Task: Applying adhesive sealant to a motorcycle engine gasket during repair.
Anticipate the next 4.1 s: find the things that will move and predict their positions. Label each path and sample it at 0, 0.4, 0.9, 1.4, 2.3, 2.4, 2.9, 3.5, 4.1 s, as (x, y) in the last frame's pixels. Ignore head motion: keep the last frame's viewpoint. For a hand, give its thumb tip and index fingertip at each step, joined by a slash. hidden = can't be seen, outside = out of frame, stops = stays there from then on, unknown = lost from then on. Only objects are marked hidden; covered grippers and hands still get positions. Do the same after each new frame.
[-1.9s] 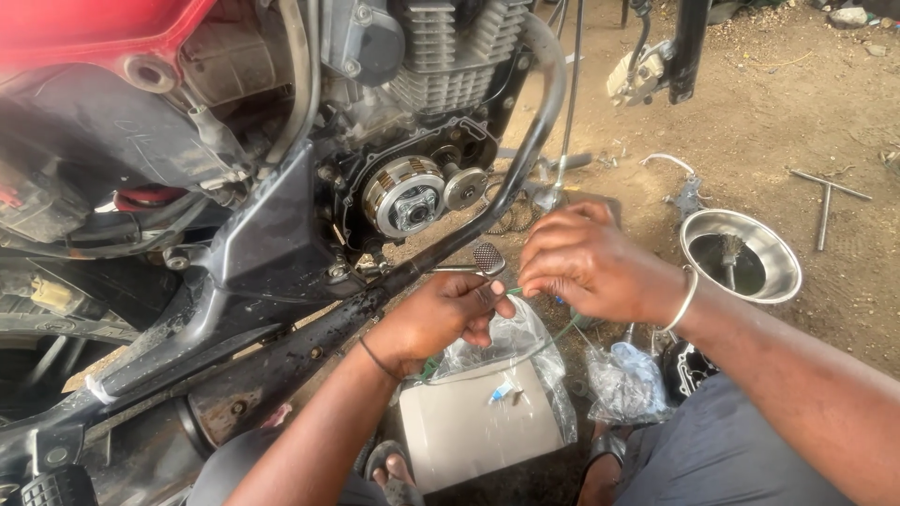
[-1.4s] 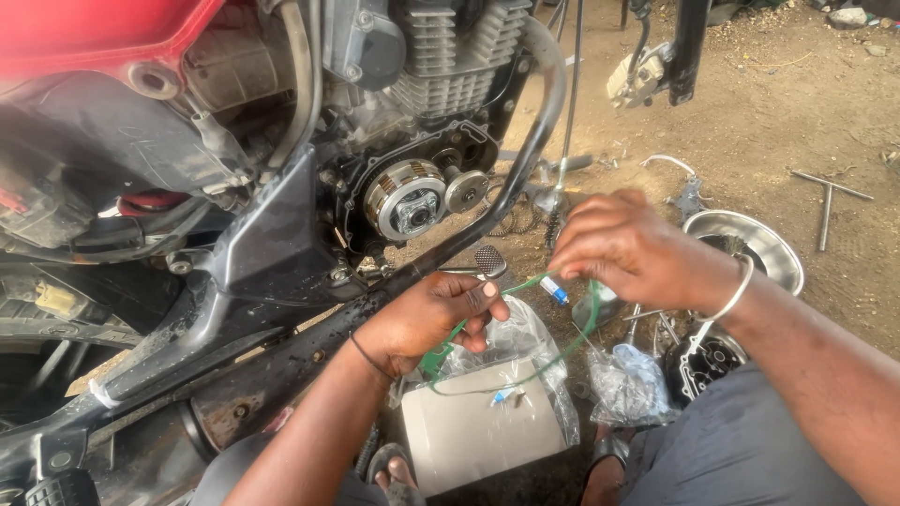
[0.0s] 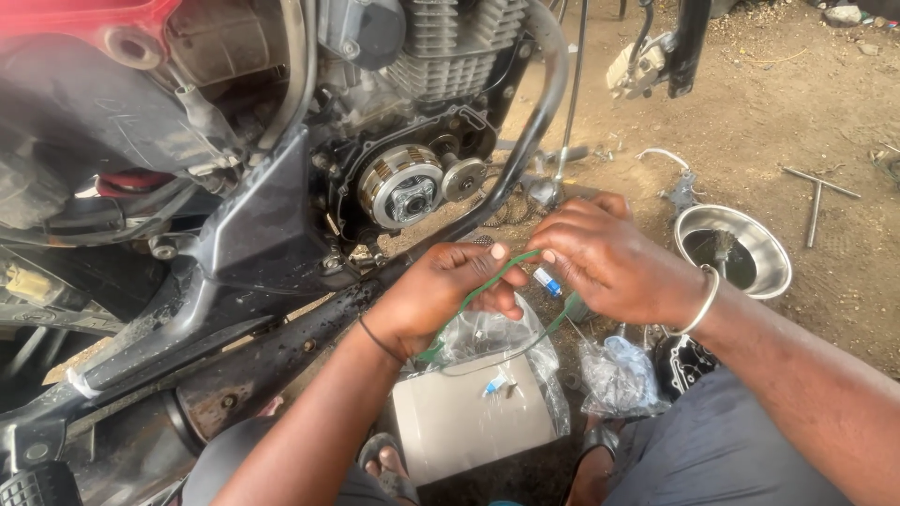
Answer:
green engine gasket: (513, 263) (527, 275) (520, 281) (515, 272) (515, 258) (517, 268) (513, 271) (516, 262) (509, 263)
left hand: (504, 252)/(519, 283) (505, 273)/(516, 304) (506, 277)/(517, 308) (480, 266)/(495, 300) (470, 265)/(484, 297) (478, 273)/(492, 303) (487, 278)/(498, 311) (477, 272)/(488, 304) (476, 269)/(490, 301)
right hand: (550, 265)/(533, 255) (591, 221)/(557, 228) (532, 291)/(534, 284) (545, 284)/(543, 286) (559, 256)/(586, 249) (536, 280)/(524, 230) (505, 310)/(545, 279) (530, 293)/(517, 222) (519, 271)/(538, 274)

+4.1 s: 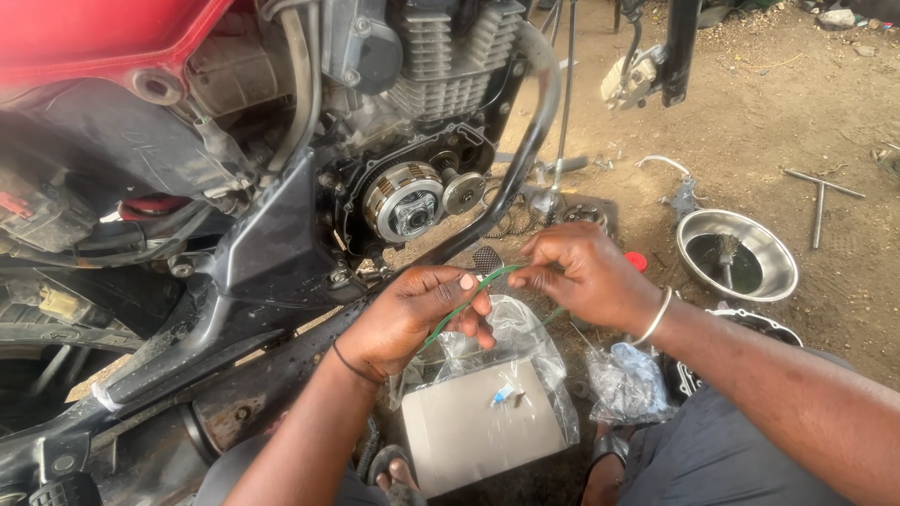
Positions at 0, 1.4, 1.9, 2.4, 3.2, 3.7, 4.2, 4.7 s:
green engine gasket: (503, 271) (499, 304) (515, 294) (517, 284) (515, 260) (517, 280) (508, 270) (486, 252)
small blue and white sealant tube: (502, 395) (502, 395) (502, 395) (502, 395) (502, 395) (502, 395) (502, 395) (500, 372)
left hand: (471, 278)/(485, 308) (486, 297)/(493, 327) (483, 299)/(488, 320) (474, 285)/(481, 312) (451, 271)/(463, 299) (503, 290)/(504, 309) (478, 273)/(486, 301) (469, 261)/(459, 303)
right hand: (514, 279)/(533, 282) (515, 309)/(539, 296) (543, 281)/(542, 289) (570, 286)/(544, 286) (581, 257)/(576, 273) (533, 273)/(536, 289) (559, 257)/(553, 234) (516, 382)/(502, 368)

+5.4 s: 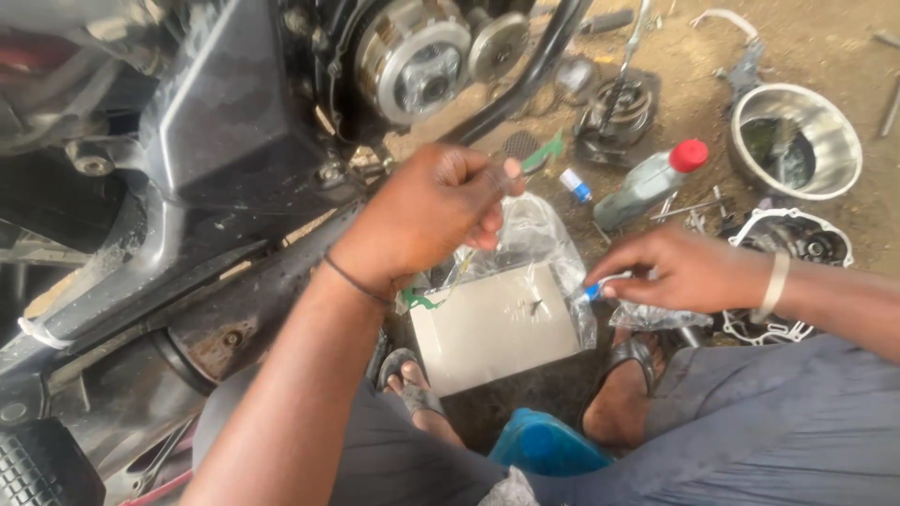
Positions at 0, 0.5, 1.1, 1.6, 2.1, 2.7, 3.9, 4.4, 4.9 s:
green engine gasket: (534, 159) (543, 211) (542, 219) (554, 195) (549, 191) (542, 207) (483, 184) (498, 185) (503, 182)
small blue and white sealant tube: (598, 290) (597, 207) (606, 193) (662, 139) (636, 159) (600, 182) hidden (560, 342) (560, 342)
left hand: (517, 168)/(519, 200) (517, 216)/(541, 226) (517, 228)/(545, 225) (505, 219)/(538, 220) (505, 212)/(535, 207) (511, 217)/(541, 212) (446, 204)/(468, 218) (465, 201)/(495, 200) (462, 203)/(492, 191)
right hand: (603, 294)/(583, 282) (616, 219)/(602, 202) (608, 200)/(627, 195) (664, 149)/(637, 132) (652, 163)/(637, 165) (610, 180)/(617, 178) (528, 311)/(519, 295) (531, 283)/(525, 289) (615, 274)/(617, 272)

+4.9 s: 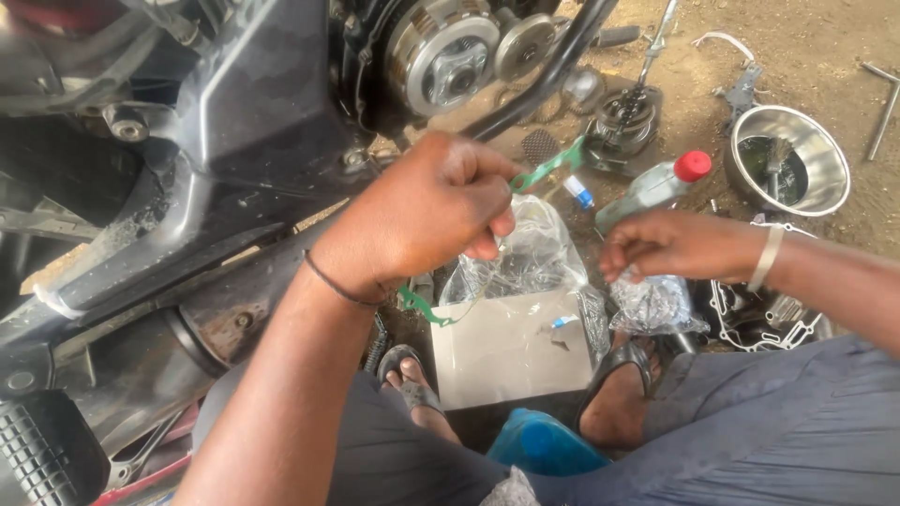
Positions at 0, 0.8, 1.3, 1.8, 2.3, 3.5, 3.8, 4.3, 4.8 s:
green engine gasket: (541, 171) (530, 217) (547, 196) (549, 209) (571, 204) (581, 188) (580, 181) (558, 193) (553, 193)
left hand: (502, 189)/(526, 181) (504, 211)/(518, 226) (507, 206)/(514, 235) (529, 210)/(532, 244) (528, 214)/(533, 245) (520, 196)/(528, 237) (506, 194)/(520, 233) (497, 218)/(510, 253) (488, 215)/(505, 250)
right hand: (625, 272)/(626, 271) (570, 219)/(557, 212) (625, 132)/(624, 149) (581, 223)/(577, 217) (631, 194)/(621, 192) (652, 189)/(637, 187) (709, 87)/(710, 109) (655, 130)/(636, 151) (652, 129)/(641, 141)

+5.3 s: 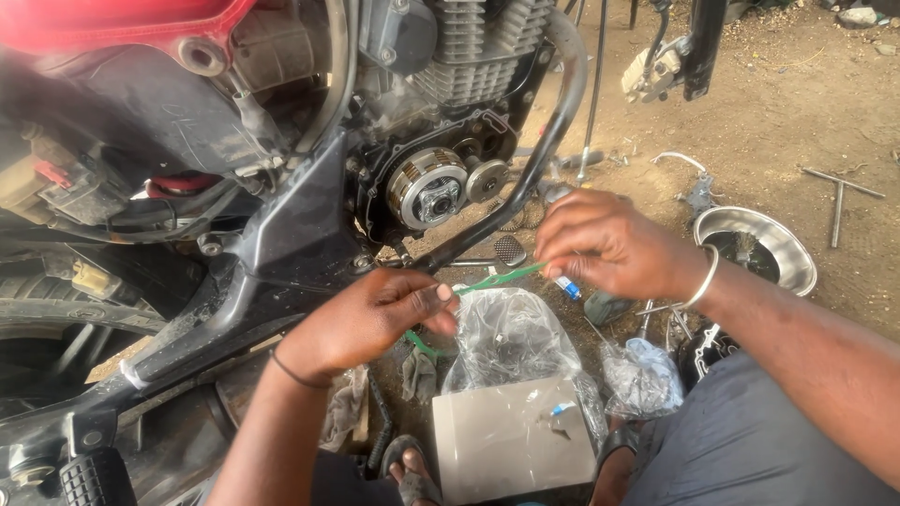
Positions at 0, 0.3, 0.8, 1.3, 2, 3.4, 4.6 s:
green engine gasket: (496, 280) (501, 296) (525, 286) (516, 284) (534, 260) (533, 261) (530, 245)
left hand: (444, 288)/(454, 316) (505, 269)/(477, 261) (510, 290)/(505, 323) (502, 258)/(512, 307) (505, 256)/(513, 288) (505, 247)/(505, 290) (499, 240)/(505, 285)
right hand: (546, 273)/(542, 271) (528, 305)/(525, 300) (541, 305)/(552, 288) (556, 278)/(554, 274) (580, 248)/(582, 250) (566, 275)/(566, 277) (645, 159)/(588, 183)

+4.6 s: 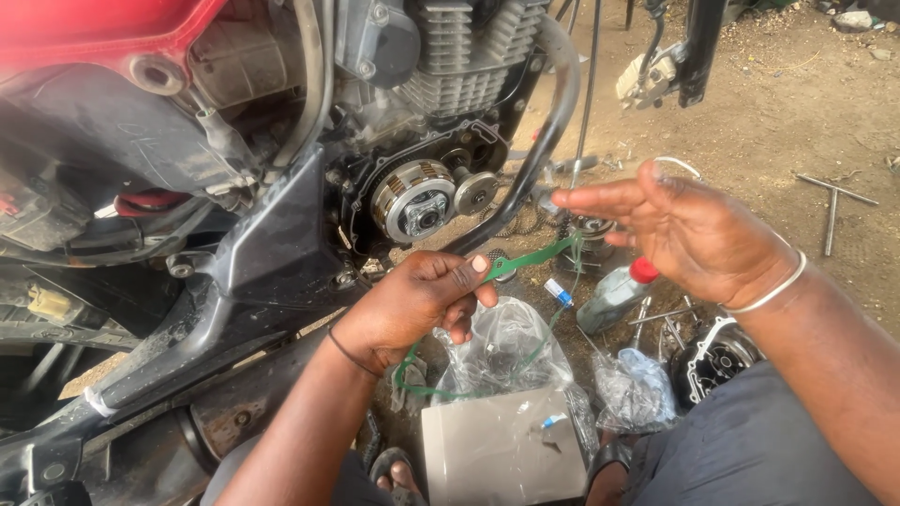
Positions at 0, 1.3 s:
green engine gasket: (517, 263) (529, 297)
left hand: (485, 258)/(491, 304) (513, 291)/(511, 338)
right hand: (638, 174)/(578, 197) (544, 317)/(537, 306)

